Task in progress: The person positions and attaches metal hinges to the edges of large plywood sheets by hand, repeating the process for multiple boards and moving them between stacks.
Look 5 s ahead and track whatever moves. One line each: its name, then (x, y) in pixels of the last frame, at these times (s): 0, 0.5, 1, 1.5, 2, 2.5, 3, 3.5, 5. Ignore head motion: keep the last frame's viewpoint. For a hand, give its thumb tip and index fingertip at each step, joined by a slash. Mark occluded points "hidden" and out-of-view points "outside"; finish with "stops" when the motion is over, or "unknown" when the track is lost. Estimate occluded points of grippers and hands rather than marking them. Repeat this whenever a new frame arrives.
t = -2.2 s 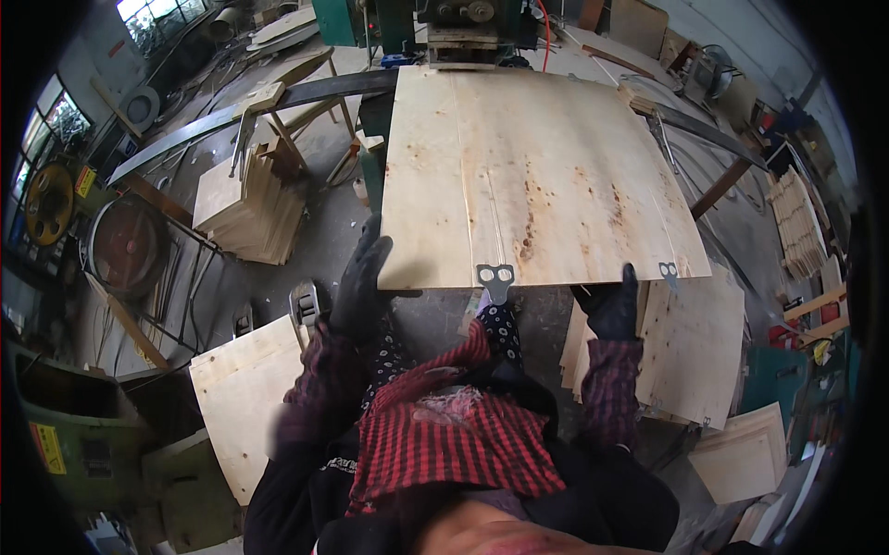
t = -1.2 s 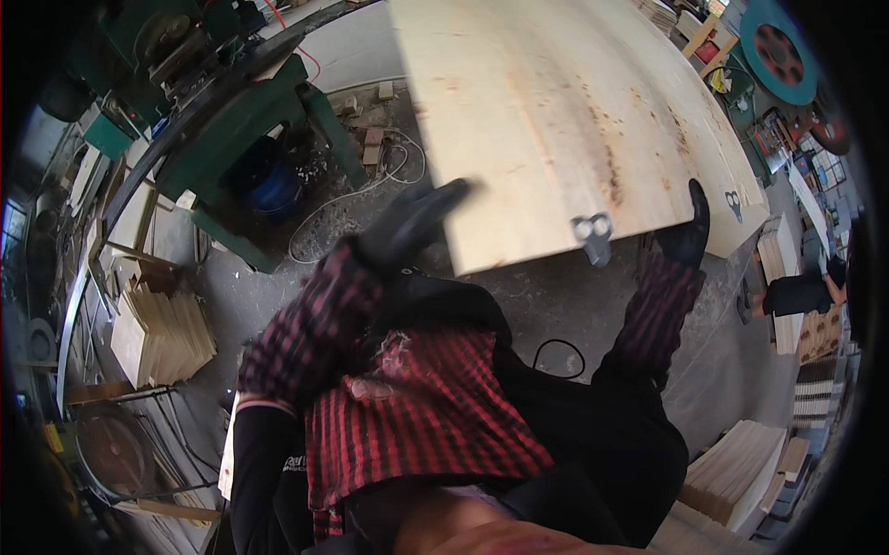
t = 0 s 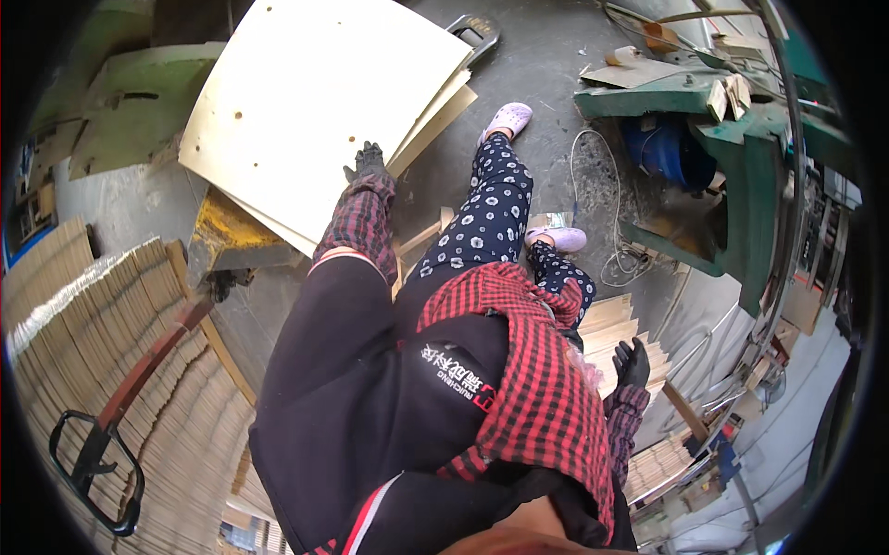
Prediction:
pale plywood sheet with a few round knots: (320, 111) (337, 124) (333, 117) (353, 116) (554, 207) (722, 269) (733, 240) (723, 205) (731, 357)
left hand: (389, 179)/(374, 146) (374, 211)/(380, 220) (333, 209)/(351, 201) (305, 269)/(315, 258) (429, 294)/(444, 260) (639, 251)/(637, 246) (675, 268)/(675, 225) (608, 185)/(643, 159) (700, 364)/(718, 314)
right hand: (640, 341)/(634, 337) (626, 337)/(620, 333) (635, 321)/(629, 315) (637, 136)/(660, 122) (620, 358)/(609, 352) (667, 420)/(668, 405) (664, 418)/(669, 403) (669, 404)/(674, 388) (656, 438)/(663, 420)

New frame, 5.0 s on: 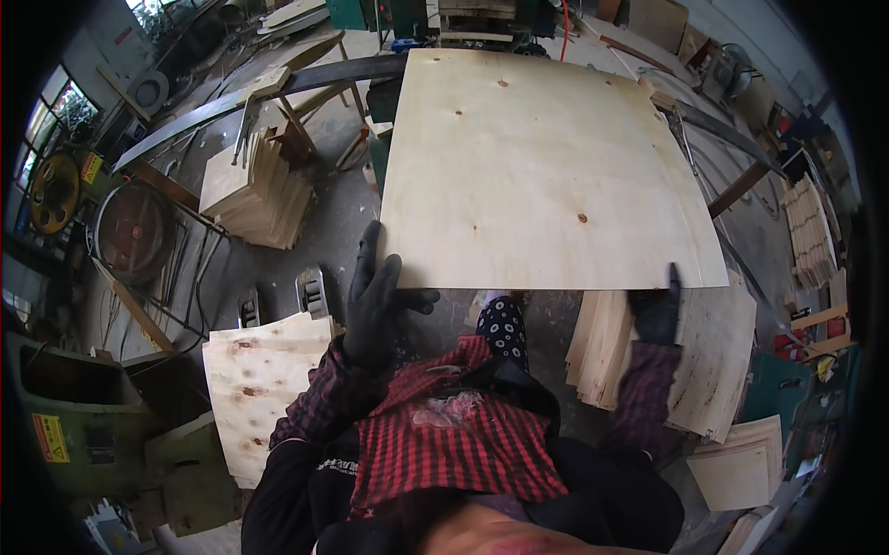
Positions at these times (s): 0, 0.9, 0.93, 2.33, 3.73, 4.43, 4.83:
pale plywood sheet with a few round knots: (535, 166) (553, 159) (556, 150) (421, 193) (392, 171) (534, 175) (548, 169)
left hand: (395, 266)/(379, 231) (372, 253)/(382, 245) (374, 251)/(383, 240) (385, 308)/(412, 303) (220, 271)/(212, 247) (360, 265)/(357, 236) (396, 266)/(375, 221)
right hand: (675, 271)/(656, 258) (574, 333)/(597, 290) (579, 336)/(604, 297) (640, 302)/(639, 290) (613, 257)/(595, 256) (724, 294)/(716, 278) (725, 285)/(714, 270)

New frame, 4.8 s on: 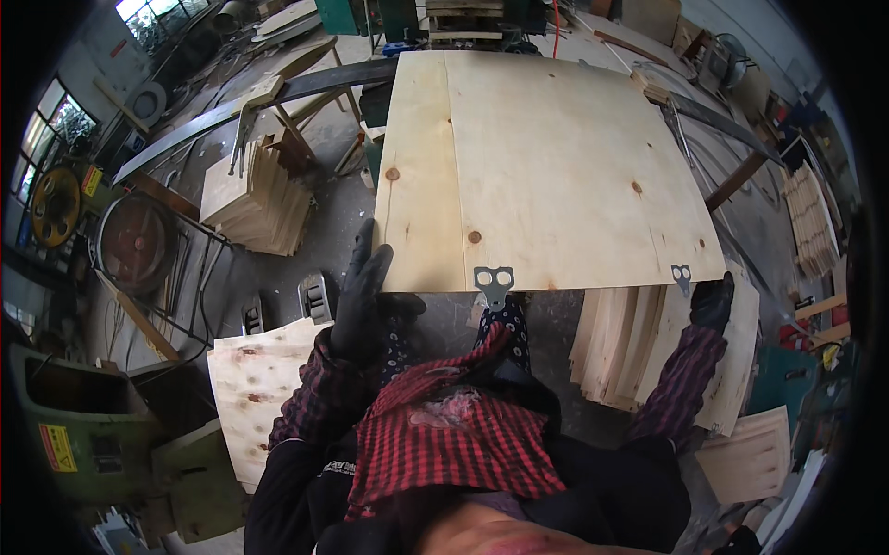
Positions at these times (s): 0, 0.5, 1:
pale plywood sheet with a few round knots: (542, 166) (550, 173) (568, 202)
left hand: (391, 268)/(370, 224) (381, 240)/(395, 225) (369, 233)/(397, 223)
right hand: (726, 277)/(715, 262) (630, 251)/(609, 235) (625, 295)/(630, 273)

